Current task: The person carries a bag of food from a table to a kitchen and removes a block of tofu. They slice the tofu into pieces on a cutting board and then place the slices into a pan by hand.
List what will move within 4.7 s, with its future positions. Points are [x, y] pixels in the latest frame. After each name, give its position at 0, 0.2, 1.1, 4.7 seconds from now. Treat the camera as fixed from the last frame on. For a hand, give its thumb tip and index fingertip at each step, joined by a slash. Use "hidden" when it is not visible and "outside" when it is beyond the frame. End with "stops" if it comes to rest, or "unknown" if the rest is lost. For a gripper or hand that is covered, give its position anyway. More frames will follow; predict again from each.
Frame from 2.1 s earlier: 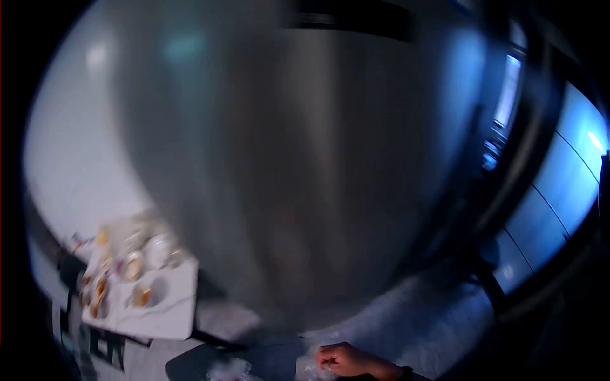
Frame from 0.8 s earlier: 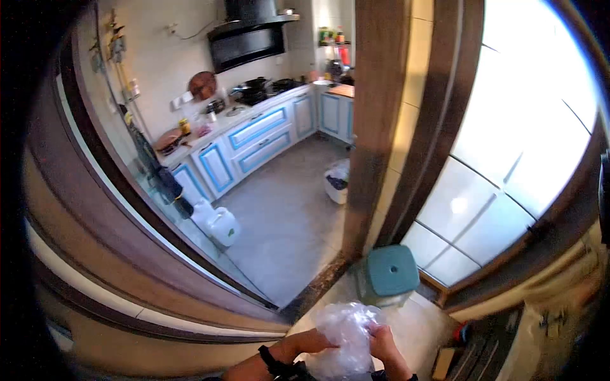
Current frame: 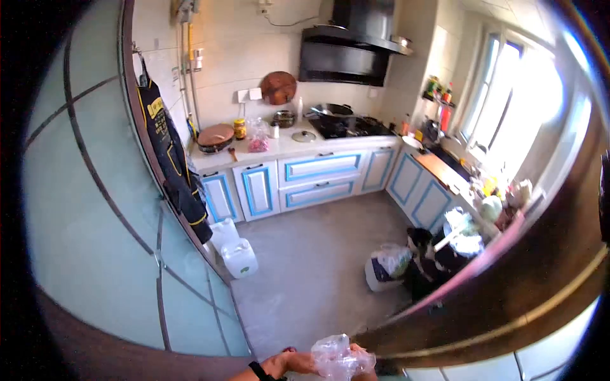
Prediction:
clear plastic food bag: [338, 358] [323, 316] [341, 187] hidden
left hand: [312, 376]/[324, 364] [306, 341]/[317, 330] [343, 193]/[342, 191] unknown
right hand: [340, 358]/[339, 351] [324, 317]/[323, 313] [348, 193]/[348, 195] unknown

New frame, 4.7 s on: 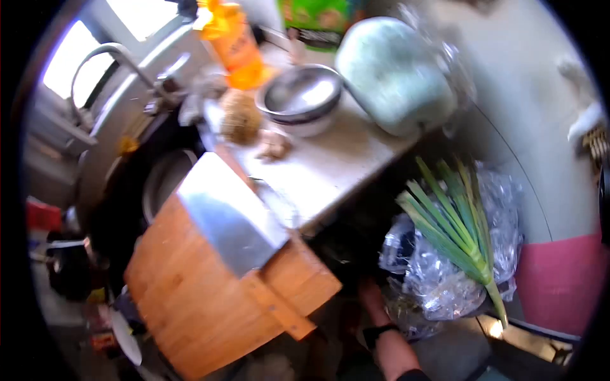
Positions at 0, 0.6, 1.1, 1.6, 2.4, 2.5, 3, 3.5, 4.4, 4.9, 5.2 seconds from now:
clear plastic food bag: hidden hidden hidden [101, 309] [99, 312] [92, 309] [145, 290] [159, 286] [105, 337] stops
white tofu block: hidden hidden hidden hidden [114, 320] [114, 320] [169, 307] [154, 302] [154, 295] [146, 290] [146, 290]

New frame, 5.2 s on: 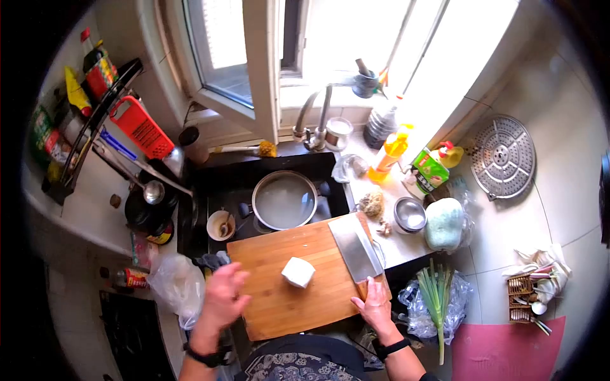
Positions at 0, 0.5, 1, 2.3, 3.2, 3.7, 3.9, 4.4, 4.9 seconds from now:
white tofu block: [298, 271] [311, 270] [313, 272] hidden [310, 273] stops
cleaver with wooden handle: [356, 251] [364, 248] hidden hidden [366, 283] [407, 300] [408, 310] [391, 299] [357, 279]
casement window sash: [229, 55] [229, 55] [229, 55] [229, 55] [229, 55] outside [223, 10] [194, 33] [141, 58]
left hand: [246, 298]/[246, 276] [308, 285]/[312, 259] [311, 277]/[306, 261] [314, 293]/[318, 294] [299, 274]/[298, 256] [274, 102]/[281, 89] [277, 87]/[275, 77] [217, 121]/[220, 115] [139, 165]/[141, 154]
right hand: [354, 299]/[370, 277] [368, 289]/[378, 273] [369, 311]/[366, 304] outside [384, 336]/[386, 317] [393, 355]/[404, 339] [389, 366]/[400, 352] [378, 355]/[389, 339] [360, 334]/[369, 318]

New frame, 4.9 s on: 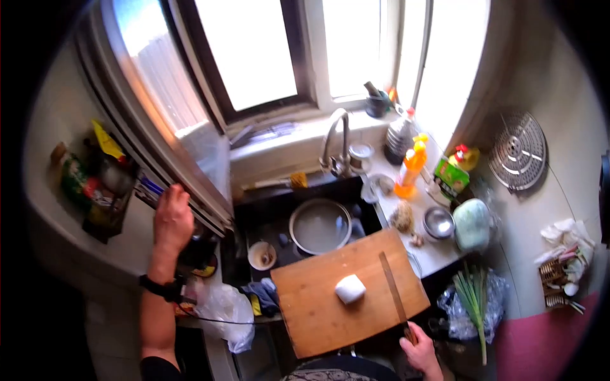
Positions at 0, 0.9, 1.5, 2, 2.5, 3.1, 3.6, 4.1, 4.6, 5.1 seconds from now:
cleaver with wooden handle: [394, 289] [364, 290] [375, 286] [369, 283] [359, 280] [360, 272] [362, 273] [370, 291] [366, 288] [361, 287]
casement window sash: [167, 110] [194, 136] stops
left hand: [185, 207]/[185, 197] [349, 301]/[350, 289] [350, 298]/[355, 284] stops
right hand: [401, 340]/[408, 324] [388, 325]/[389, 318] [401, 319]/[399, 317] [394, 314]/[395, 309] [383, 307]/[383, 305] [377, 299]/[375, 299] [379, 303]/[378, 302] [393, 326]/[394, 323] [391, 318]/[390, 319] [384, 315]/[384, 316]

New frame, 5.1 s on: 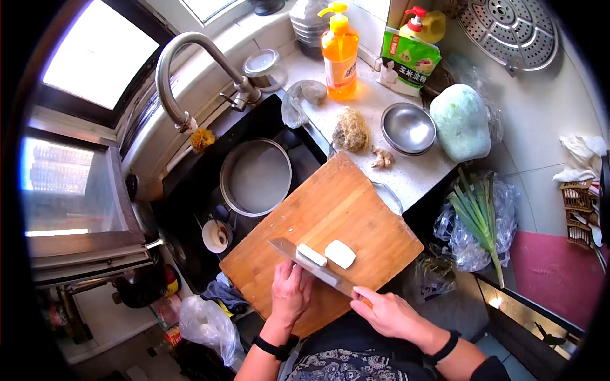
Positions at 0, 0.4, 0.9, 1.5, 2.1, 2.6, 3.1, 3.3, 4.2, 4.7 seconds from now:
cleaver with wooden handle: [315, 268] [318, 269] [316, 281] [309, 279] [295, 264] [305, 267] [309, 273] [312, 284] [301, 280] [304, 277]
right hand: [355, 303]/[358, 297] [353, 301]/[357, 296] [361, 326]/[366, 313] [351, 322]/[357, 311] [338, 302]/[342, 296] [344, 301]/[347, 296] [352, 309]/[354, 303] [358, 330]/[363, 317] [346, 318]/[351, 312] [343, 311]/[348, 306]

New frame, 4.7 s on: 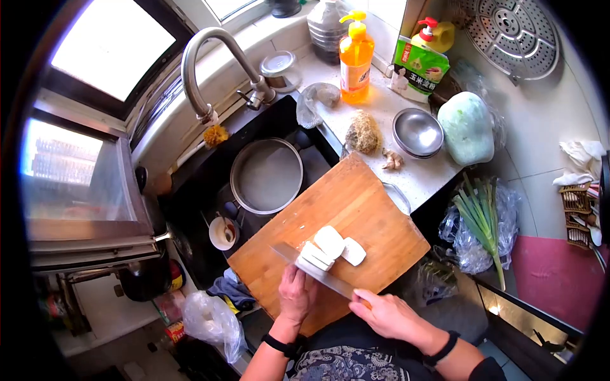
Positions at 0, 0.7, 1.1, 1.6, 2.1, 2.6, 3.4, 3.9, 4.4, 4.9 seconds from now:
white tofu block: [313, 260] [307, 255] [308, 256] [301, 263] [301, 262] [299, 261] [314, 262] [311, 260] [308, 257] [315, 259]
cleaver with wooden handle: [316, 272] [309, 270] [310, 262] [307, 284] [304, 281] [288, 268] [293, 261] [290, 263] [303, 271] [299, 267]
left hand: [316, 281]/[308, 262] [306, 275]/[299, 262] [307, 278]/[303, 267] [299, 276]/[296, 267] [298, 274]/[297, 263] [297, 273]/[296, 266] [308, 277]/[308, 272] [301, 274]/[301, 268] [294, 271]/[295, 263] [306, 275]/[306, 267]
right hand: [354, 306]/[359, 302] [343, 301]/[349, 296] [346, 295]/[349, 291] [352, 321]/[355, 310] [348, 319]/[353, 311] [330, 302]/[335, 296] [332, 293]/[338, 289] [327, 297]/[334, 291] [339, 300]/[346, 294] [336, 296]/[343, 292]

